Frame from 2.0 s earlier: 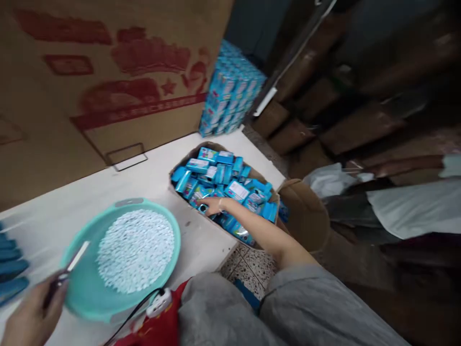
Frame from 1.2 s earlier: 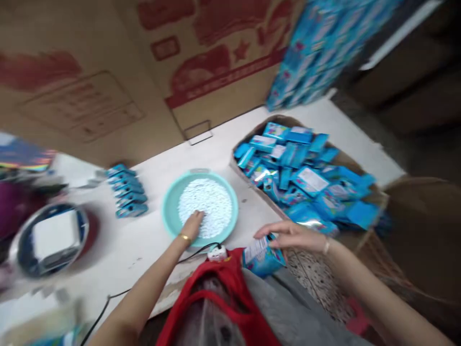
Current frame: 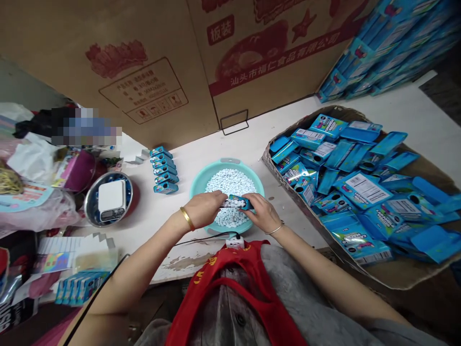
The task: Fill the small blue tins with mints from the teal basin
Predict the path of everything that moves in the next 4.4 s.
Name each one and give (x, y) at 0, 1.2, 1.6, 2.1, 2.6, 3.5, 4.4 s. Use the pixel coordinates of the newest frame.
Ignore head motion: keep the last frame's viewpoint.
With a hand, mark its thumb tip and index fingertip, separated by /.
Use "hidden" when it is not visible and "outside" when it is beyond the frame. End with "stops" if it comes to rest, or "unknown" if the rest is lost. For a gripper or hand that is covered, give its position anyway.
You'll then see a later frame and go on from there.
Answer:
metal scoop: (230, 203) (232, 206) (229, 202) (229, 198) (238, 204) (229, 200) (240, 207)
small blue mint box: (240, 202) (262, 194) (238, 198) (239, 199) (256, 191) (238, 204) (260, 191)
left hand: (221, 207)/(228, 205) (225, 216)/(230, 207) (215, 210)/(223, 205) (216, 201)/(222, 201) (227, 211)/(235, 206) (225, 210)/(233, 204) (232, 217)/(237, 210)
right hand: (242, 209)/(240, 198) (261, 203)/(266, 192) (243, 205)/(240, 194) (241, 204)/(240, 193) (254, 200)/(260, 189) (241, 210)/(238, 197) (259, 200)/(265, 190)

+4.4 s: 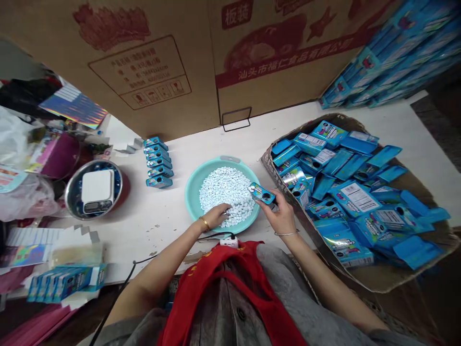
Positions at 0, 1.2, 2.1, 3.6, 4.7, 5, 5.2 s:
metal scoop: (236, 208) (224, 205) (236, 198) (208, 191) (229, 200) (231, 200) (223, 193)
small blue mint box: (262, 194) (256, 202) (234, 205) (161, 185) stops
small blue mint box: hidden hidden hidden (293, 211) (257, 199) (241, 201) (242, 202)
left hand: (227, 217)/(233, 210) (218, 209)/(224, 206) (223, 218)/(229, 196) (198, 200)/(202, 193) (218, 208)/(224, 202) (217, 204)/(225, 201) (226, 204)/(232, 196)
right hand: (259, 203)/(265, 192) (254, 210)/(259, 199) (234, 217)/(238, 202) (303, 207)/(303, 195) (259, 207)/(260, 196) (246, 209)/(242, 198) (244, 208)/(240, 197)

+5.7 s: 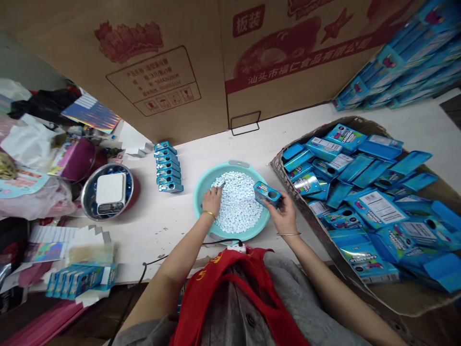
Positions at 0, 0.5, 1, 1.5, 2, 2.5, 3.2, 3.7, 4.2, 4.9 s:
metal scoop: (220, 186) (228, 193) (241, 204) (234, 196) (245, 205) (237, 206) (226, 187) (246, 209) (241, 208) (244, 195)
small blue mint box: (269, 194) (273, 194) (253, 200) (251, 200) (268, 193) (259, 198) (254, 198) (275, 194) (261, 200) (239, 208)
left hand: (217, 196)/(219, 190) (234, 219)/(241, 211) (225, 211)/(235, 207) (222, 201)/(227, 200) (233, 218)/(241, 212) (229, 214)/(236, 207) (221, 197)/(224, 191) (234, 220)/(242, 214) (232, 217)/(238, 209) (235, 218)/(238, 199)
right hand: (265, 203)/(273, 193) (271, 202)/(281, 192) (260, 208)/(257, 197) (258, 208)/(254, 197) (269, 202)/(273, 192) (266, 207)/(264, 196) (261, 207)/(259, 196) (273, 203)/(281, 193) (268, 211)/(267, 199) (243, 217)/(243, 205)

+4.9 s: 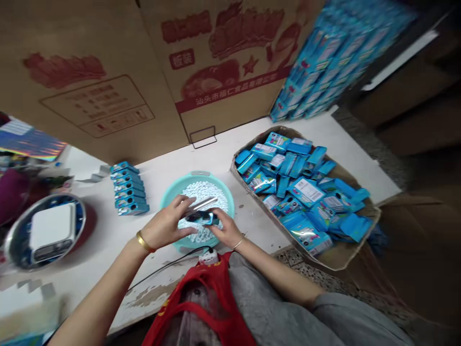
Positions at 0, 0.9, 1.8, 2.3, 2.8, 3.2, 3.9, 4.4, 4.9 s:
metal scoop: (202, 204) (130, 227) (196, 199) (162, 222) (186, 197) (174, 194) (168, 199) (181, 203) (197, 208)
teal basin of mints: (197, 210) (197, 210) (197, 210) (197, 210) (209, 205) (206, 205) (198, 205) stops
small blue mint box: (202, 217) (136, 233) (137, 219) stops
small blue mint box: hidden (306, 188) (235, 245) (241, 211) (245, 202) (240, 201) (232, 196) (232, 205) (228, 201)
left hand: (197, 227)/(198, 208) (130, 238)/(128, 233) (189, 210)/(194, 205) (170, 227)/(163, 231) (190, 209)/(181, 209) (183, 209)/(176, 207) (171, 208)/(166, 201) (202, 221)/(207, 213) (191, 219)/(194, 210)
right hand: (207, 225)/(205, 214) (291, 194)/(309, 177) (242, 236)/(233, 226) (247, 215)/(245, 210) (247, 209)/(247, 202) (243, 205)/(243, 198) (231, 199)/(234, 191) (233, 207)/(235, 201) (231, 210)/(231, 198)

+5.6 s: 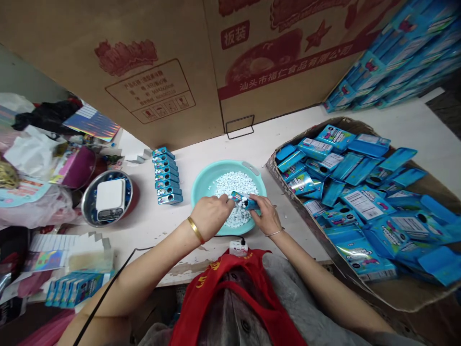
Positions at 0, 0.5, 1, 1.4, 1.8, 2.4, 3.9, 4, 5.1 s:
metal scoop: (236, 200) (217, 186) (236, 204) (229, 203) (235, 198) hidden hidden hidden (231, 201)
small blue mint box: (246, 202) (249, 192) (249, 194) (249, 196) (242, 199) (256, 192) (258, 190) (259, 190) (240, 209)
left hand: (225, 208)/(227, 208) (210, 194)/(213, 191) (232, 215)/(235, 208) (220, 210)/(224, 204) (223, 205)/(226, 206) (230, 210)/(236, 206) (228, 210)/(234, 207) (234, 216)/(239, 211) (224, 216)/(229, 194)

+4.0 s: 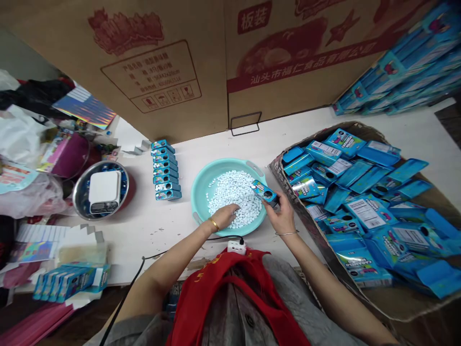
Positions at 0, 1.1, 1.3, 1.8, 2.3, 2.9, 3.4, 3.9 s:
metal scoop: hidden (235, 203) (233, 209) (156, 210) (161, 204) (198, 206) (237, 207) (238, 205)
small blue mint box: (264, 192) (245, 212) (243, 215) (156, 221) (163, 210) (166, 204) stops
small blue mint box: hidden hidden hidden hidden (316, 200) (285, 217) (275, 203) (246, 206)
left hand: (234, 216)/(239, 211) (227, 219)/(234, 195) (224, 216)/(228, 210) (156, 225)/(155, 218) (160, 213)/(155, 205) (225, 207)/(235, 202) (226, 212)/(232, 205) (224, 212)/(229, 209)
right hand: (265, 202)/(270, 193) (245, 215)/(243, 204) (251, 210)/(251, 193) (316, 173)/(325, 182) (315, 212)/(321, 188) (289, 216)/(292, 205) (274, 212)/(280, 200) (251, 213)/(249, 202)

